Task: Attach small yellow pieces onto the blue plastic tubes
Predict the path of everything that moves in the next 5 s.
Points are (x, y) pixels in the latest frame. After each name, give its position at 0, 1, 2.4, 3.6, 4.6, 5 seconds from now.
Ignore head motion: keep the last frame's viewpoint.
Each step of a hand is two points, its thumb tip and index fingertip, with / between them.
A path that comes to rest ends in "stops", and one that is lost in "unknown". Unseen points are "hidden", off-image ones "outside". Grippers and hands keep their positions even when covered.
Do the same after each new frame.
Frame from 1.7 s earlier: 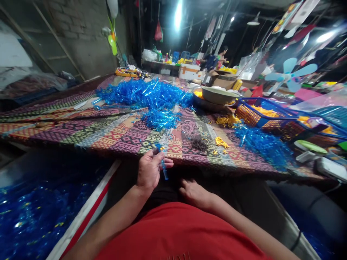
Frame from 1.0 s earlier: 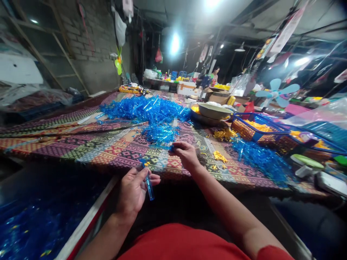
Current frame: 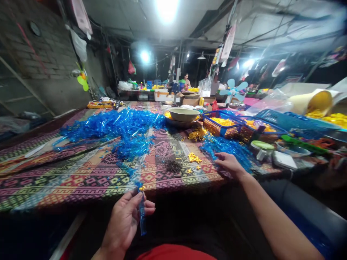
blue plastic tube with yellow piece: (142, 212) (135, 220) (117, 224) (126, 208) (136, 201) (136, 200)
blue plastic tube half: hidden (207, 152) (150, 164) (133, 184) (141, 187) (139, 187)
left hand: (146, 194)/(144, 194) (139, 202)/(138, 202) (120, 203)/(121, 206) (128, 198)/(130, 188) (138, 195)/(141, 186) (137, 195)/(141, 188)
right hand: (215, 160)/(214, 155) (212, 157)/(209, 154) (155, 163)/(153, 157) (134, 193)/(133, 183) (143, 192)/(144, 184) (142, 192)/(145, 186)

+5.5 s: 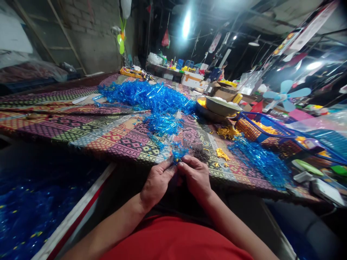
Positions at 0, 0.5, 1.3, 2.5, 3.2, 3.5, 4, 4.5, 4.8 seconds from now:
blue plastic tube with yellow piece: (176, 169) (178, 167) (166, 152) (181, 171) (178, 171) (172, 168) (181, 173) (136, 166) hidden
blue plastic tube half: (178, 162) (179, 165) (166, 152) (181, 171) (178, 171) (172, 168) (181, 173) (136, 166) hidden
left hand: (179, 166)/(184, 160) (175, 168)/(169, 152) (178, 157)/(175, 154) (183, 183)/(184, 183) (172, 178)/(171, 175) (175, 174)/(174, 164) (186, 180)/(190, 176) (134, 173)/(137, 172) (52, 178)/(44, 184)
right hand: (179, 164)/(183, 162) (177, 162)/(176, 161) (170, 175)/(172, 187) (184, 177)/(179, 156) (193, 170)/(190, 161) (189, 167)/(185, 160) (186, 176)/(181, 168) (166, 163)/(164, 159) (168, 147)/(163, 146)

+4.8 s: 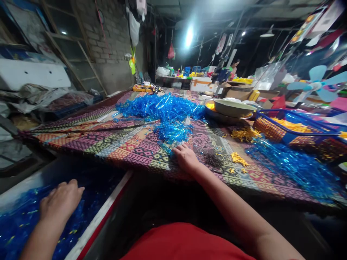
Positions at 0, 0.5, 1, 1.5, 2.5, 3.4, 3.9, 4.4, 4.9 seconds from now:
blue plastic tube: hidden (179, 156) (175, 177) (185, 192) (191, 196) (184, 181) (176, 185) (166, 187) (172, 192)
small yellow piece: hidden hidden hidden hidden (200, 180) (184, 179) (179, 174) (169, 170) (176, 176)
left hand: (85, 183)/(80, 188) (169, 162)/(171, 153) (183, 170)/(182, 172) (193, 183)/(192, 183) (198, 189)/(198, 187) (187, 182)/(189, 186) (181, 177)/(181, 183) (171, 173)/(171, 178) (178, 178)/(178, 184)
right hand: (178, 154)/(173, 153) (187, 157)/(188, 160) (234, 155)/(233, 154) (234, 170)/(231, 172) (203, 181)/(203, 181) (191, 183)/(184, 182) (197, 162)/(197, 158) (195, 154)/(196, 154) (222, 165)/(221, 167)

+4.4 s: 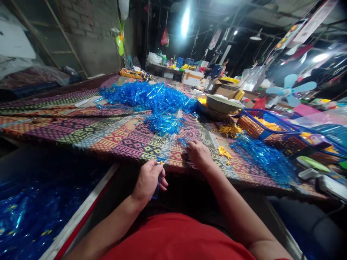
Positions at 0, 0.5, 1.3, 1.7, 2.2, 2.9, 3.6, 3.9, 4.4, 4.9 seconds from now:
blue plastic tube: (158, 181) (164, 185) (176, 190) (176, 190) (176, 190) (180, 179) stops
small yellow piece: (161, 163) (168, 169) (180, 173) (179, 173) (179, 172) (181, 176) (180, 178) stops
left hand: (163, 166)/(163, 172) (170, 171)/(170, 177) (182, 176)/(180, 183) (182, 177)/(181, 183) (182, 176)/(181, 181) (182, 178)/(183, 182) (182, 180)/(182, 184) stops
right hand: (186, 148)/(187, 147) (211, 158)/(209, 159) (215, 160)/(214, 164) (214, 160)/(212, 162) (217, 161)/(213, 160) (193, 176)/(191, 174) (187, 179)/(185, 180) (187, 177)/(186, 180) (187, 177)/(185, 179) (188, 177)/(182, 175)

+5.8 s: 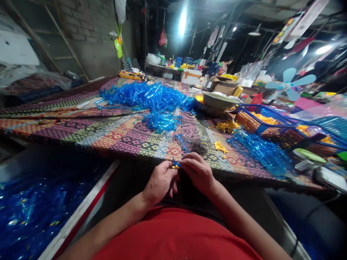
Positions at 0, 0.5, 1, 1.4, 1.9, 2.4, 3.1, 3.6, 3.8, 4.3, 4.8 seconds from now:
blue plastic tube: (175, 169) (176, 168) (176, 168) (174, 165) (171, 168) (163, 161) (157, 172) (154, 171) (156, 170) (163, 166) (168, 160)
small yellow piece: (175, 167) (176, 166) (177, 167) (174, 165) hidden hidden (159, 156) (154, 155) (154, 155) (165, 154) (171, 154)
blue plastic tube half: hidden hidden hidden hidden hidden hidden (180, 140) (170, 144) (170, 143) (169, 150) (173, 151)
left hand: (177, 170)/(179, 174) (178, 169)/(181, 172) (177, 170)/(180, 173) (176, 167)/(178, 170) (174, 164)/(177, 166) unknown
right hand: (185, 166)/(180, 165) (184, 170)/(180, 173) (184, 165)/(180, 164) (181, 168)/(176, 168) (179, 165)/(176, 169) (165, 164)/(165, 165) (181, 143)/(182, 140) (173, 149)/(174, 149) (174, 145)/(172, 144) (172, 154)/(169, 150) (175, 156)/(172, 151)

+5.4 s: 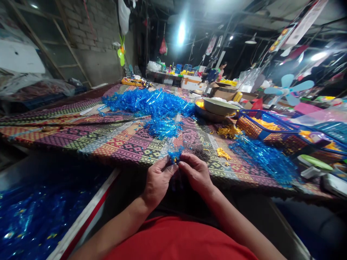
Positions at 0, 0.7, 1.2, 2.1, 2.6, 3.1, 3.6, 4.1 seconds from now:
blue plastic tube: (174, 169) (176, 168) (176, 168) (178, 169) (178, 169) (166, 152) (171, 161) (185, 169)
small yellow piece: (175, 160) (178, 160) (178, 160) (184, 154) hidden hidden hidden hidden
blue plastic tube half: (178, 159) (179, 161) (178, 162) (179, 167) (178, 169) (166, 152) (171, 161) (185, 169)
left hand: (178, 165)/(179, 156) (179, 165)/(182, 160) (177, 165)/(181, 160) (176, 167)/(177, 157) (175, 171)/(178, 165) (174, 158)/(171, 154) (177, 170)/(175, 163) (182, 180)/(183, 179)
right hand: (180, 164)/(178, 156) (181, 164)/(180, 161) (180, 164)/(179, 161) (180, 162)/(179, 162) (178, 164)/(177, 166) (170, 174)/(172, 182) (179, 179)/(176, 164) (176, 169)/(177, 163)

